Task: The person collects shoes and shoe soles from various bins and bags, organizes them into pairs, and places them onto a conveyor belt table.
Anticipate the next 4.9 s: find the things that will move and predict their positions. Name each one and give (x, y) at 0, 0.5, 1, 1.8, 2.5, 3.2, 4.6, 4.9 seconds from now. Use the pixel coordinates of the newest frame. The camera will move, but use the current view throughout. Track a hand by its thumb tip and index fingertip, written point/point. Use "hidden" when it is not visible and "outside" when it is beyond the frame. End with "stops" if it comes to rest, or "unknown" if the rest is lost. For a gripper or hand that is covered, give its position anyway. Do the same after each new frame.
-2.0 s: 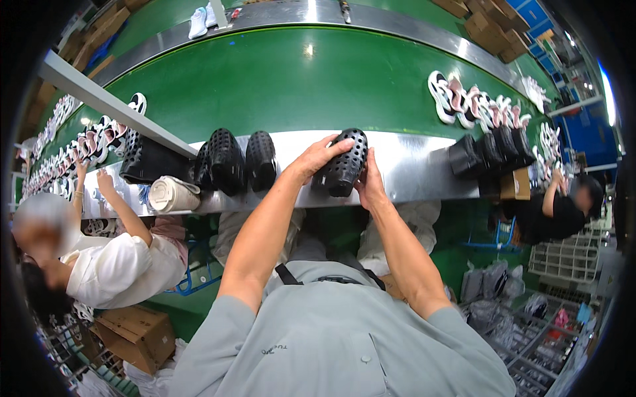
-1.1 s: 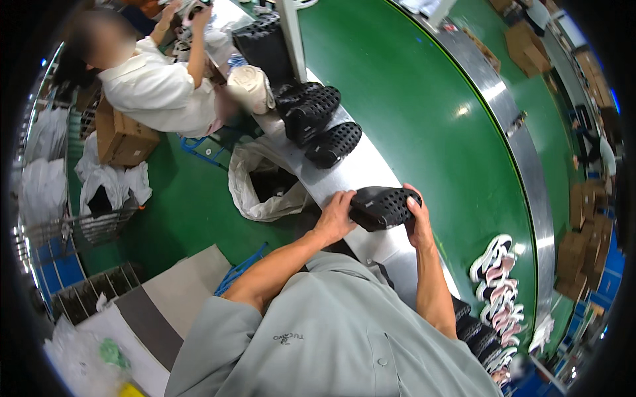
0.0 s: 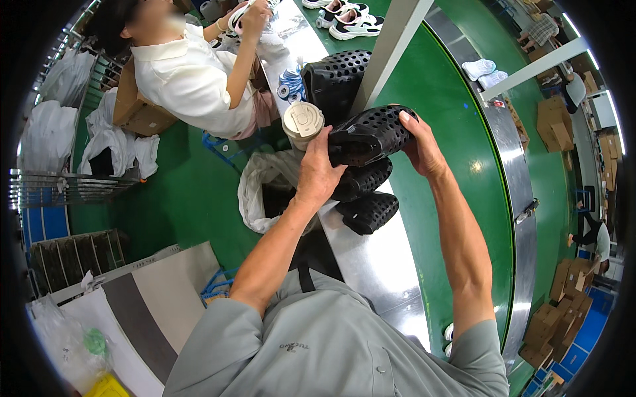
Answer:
stack of black perforated shoe inserts: (370, 135) (365, 133) (363, 136) (368, 143) (368, 146) (371, 155) (364, 137) (357, 138)
left hand: (343, 164)/(329, 126) (339, 162)/(324, 128) (329, 170)/(316, 150) (331, 163)/(324, 158) (330, 168)/(326, 161) (333, 169)/(328, 160) (347, 171)/(328, 142) (341, 170)/(326, 145)
right hand: (404, 112)/(388, 111) (392, 113)/(381, 116) (389, 114)/(389, 114) (418, 116)/(385, 124) (400, 111)/(383, 126) (382, 121)/(374, 129) (395, 119)/(383, 130) (386, 204)/(402, 181)

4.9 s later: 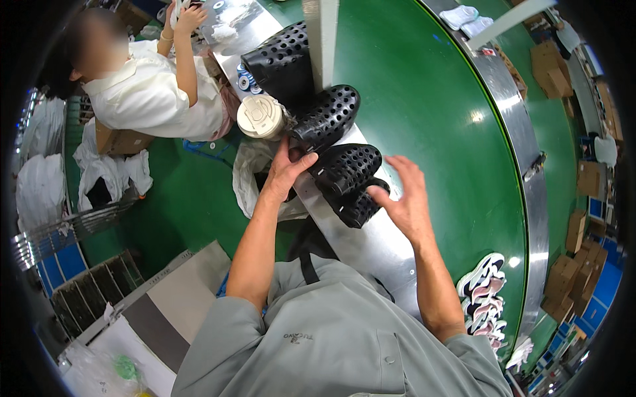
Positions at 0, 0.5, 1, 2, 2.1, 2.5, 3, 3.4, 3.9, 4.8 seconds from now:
white and black sneaker, left foot: (480, 275) (480, 275) (480, 275) (480, 275) (480, 275) (480, 275) (487, 266) (440, 249) (416, 258) (419, 268)
white and black sneaker, right foot: (483, 298) (483, 298) (483, 298) (483, 298) (483, 298) (483, 298) (483, 290) (442, 276) (423, 281) (426, 279)
left hand: (317, 156)/(299, 128) (321, 189)/(293, 153) (335, 185)/(308, 157) (392, 283)/(397, 275) (414, 293)/(423, 287) (460, 284)/(473, 286) (464, 296)/(467, 281) (409, 280)/(417, 267) (373, 295)/(395, 283) (426, 366)/(442, 366)
right hand: (372, 185)/(388, 155) (355, 172)/(368, 149) (370, 187)/(372, 186) (407, 291)/(425, 294) (405, 288)/(423, 291) (405, 288)/(422, 290) (403, 288)/(421, 290) (405, 288)/(424, 290) (441, 376)/(444, 381) (446, 373)/(451, 379)

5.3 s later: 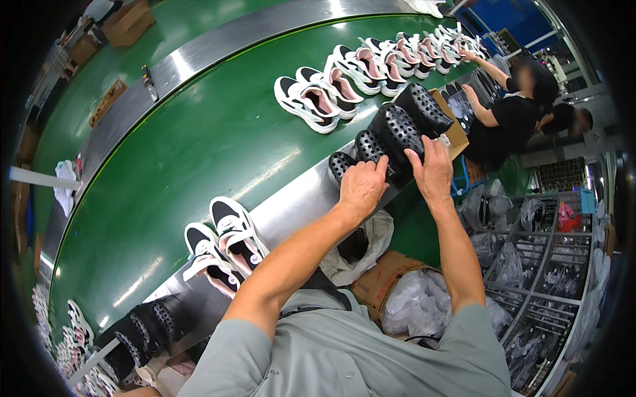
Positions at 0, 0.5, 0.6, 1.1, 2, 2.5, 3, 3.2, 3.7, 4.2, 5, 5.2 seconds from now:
white and black sneaker, right foot: (238, 236) (238, 236) (238, 236) (238, 233) (247, 225) (247, 220) (246, 234) (241, 238) (234, 244) stops
black perforated shoe insert: (404, 132) (310, 251) (289, 263) (271, 264) (257, 233) (255, 222) hidden hidden hidden hidden hidden hidden
black perforated shoe insert: hidden hidden hidden hidden hidden hidden hidden (130, 351) (166, 287) (230, 296) (226, 253) hidden
left hand: (383, 185)/(384, 158) (298, 248)/(280, 217) (283, 257)/(267, 231) (231, 230)/(224, 214) (256, 244)/(236, 201) (248, 243)/(221, 227) (204, 297)/(192, 293) (148, 359)/(144, 364) (178, 333)/(159, 332) (216, 264)/(210, 257) (215, 250)/(214, 249) (213, 256)/(203, 248)
right hand: (409, 151)/(423, 137) (338, 254)/(336, 251) (314, 266)/(316, 270) (273, 263)/(296, 266) (263, 247)/(269, 218) (260, 227)/(268, 215) (266, 250)/(282, 231) (257, 268)/(270, 257) (174, 312)/(178, 297) (236, 313)/(252, 293) (233, 258)/(232, 247) (227, 259)/(227, 250)

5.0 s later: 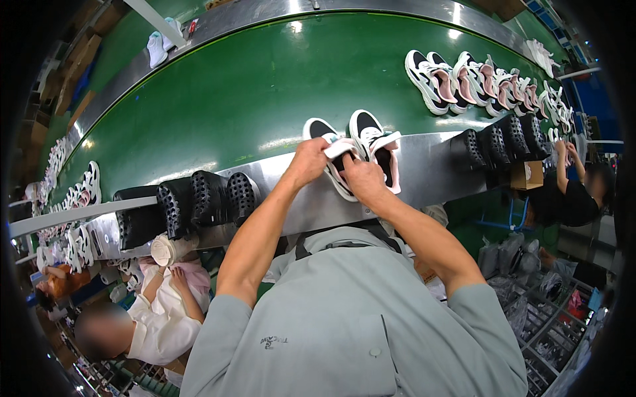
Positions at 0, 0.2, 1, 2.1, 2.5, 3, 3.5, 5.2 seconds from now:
white and black sneaker, left foot: (331, 156) (326, 153) (328, 156) (321, 146) (323, 147) (320, 169) (310, 166) (331, 199)
left hand: (332, 153)/(330, 153) (330, 157)/(321, 145) (311, 165)/(306, 153) (326, 173)/(327, 168) (328, 175)/(327, 170) (296, 197)/(287, 177) (273, 181)/(278, 138) (291, 199)/(296, 174)
right hand: (343, 170)/(348, 159) (341, 167)/(346, 158) (338, 163)/(329, 160) (343, 147)/(346, 150) (340, 147)/(340, 144) (334, 177)/(332, 168) (333, 165)/(335, 168) (346, 188)/(351, 186)

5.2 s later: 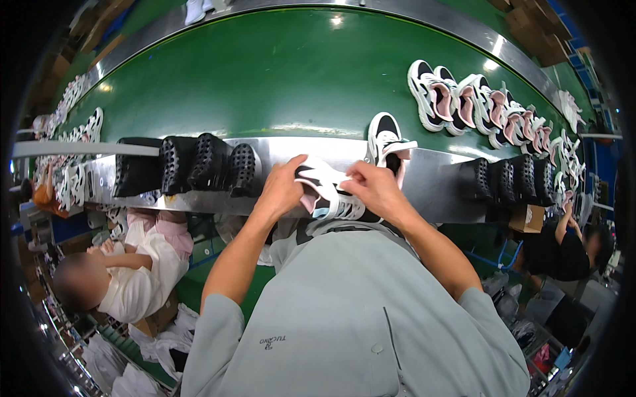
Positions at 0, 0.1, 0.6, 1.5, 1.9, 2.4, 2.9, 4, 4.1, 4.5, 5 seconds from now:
white and black sneaker, left foot: (332, 191) (334, 186) (328, 179) (335, 145) stops
white and black sneaker, right foot: (387, 149) (387, 149) (397, 159) (413, 169) (404, 168) (399, 165) (406, 168) (401, 166) (399, 166) (401, 164) (405, 160)
left hand: (292, 181)/(303, 157) (293, 189)/(293, 170) (321, 204)/(330, 171) (384, 169)/(383, 154) (386, 191)/(394, 181) (384, 193)/(377, 189) (382, 179)/(371, 181) (374, 172)/(371, 183) (374, 173)/(371, 183) (379, 177)/(374, 184) (383, 177)/(385, 171)
right hand: (350, 184)/(355, 182) (392, 186)/(402, 182) (401, 167)/(411, 148) (400, 185)/(415, 165) (395, 189)/(400, 193) (374, 191)/(380, 190) (415, 155)/(407, 166) (388, 171)/(387, 181) (388, 173)/(388, 181) (392, 177)/(392, 180) (393, 182)/(399, 173)

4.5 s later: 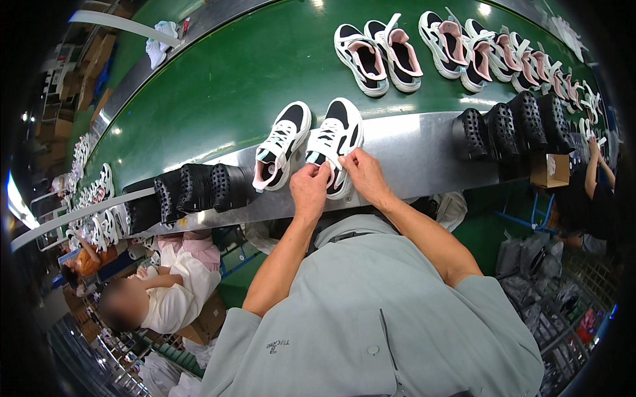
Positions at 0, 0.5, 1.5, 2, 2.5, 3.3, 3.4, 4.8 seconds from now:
white and black sneaker, left foot: (281, 146) (281, 146) (280, 134) (215, 119) stops
white and black sneaker, right foot: (337, 147) (338, 142) (322, 131) (236, 103) stops
white and black sneaker, left foot: (361, 61) (361, 61) (361, 61) (341, 55) (317, 131) (320, 134) (320, 134) (342, 122)
white and black sneaker, right foot: (394, 56) (394, 56) (394, 56) (372, 46) (358, 111) (368, 124) (366, 124) (375, 129)
black perforated shoe insert: hidden hidden hidden hidden (533, 114) (538, 110) (439, 134) hidden
left hand: (327, 165)/(327, 172) (327, 165)/(325, 158) (312, 177)/(310, 161) (240, 134)/(229, 123) (318, 142)/(307, 112) (357, 121)/(342, 122) (366, 118)/(349, 123) (357, 173)/(348, 155)
right hand: (344, 160)/(349, 163) (349, 165)/(354, 154) (361, 119)/(358, 89) (360, 88)/(365, 77) (352, 173)/(356, 149) (526, 132)/(541, 148) (449, 156)/(468, 166) (383, 143)/(396, 136)

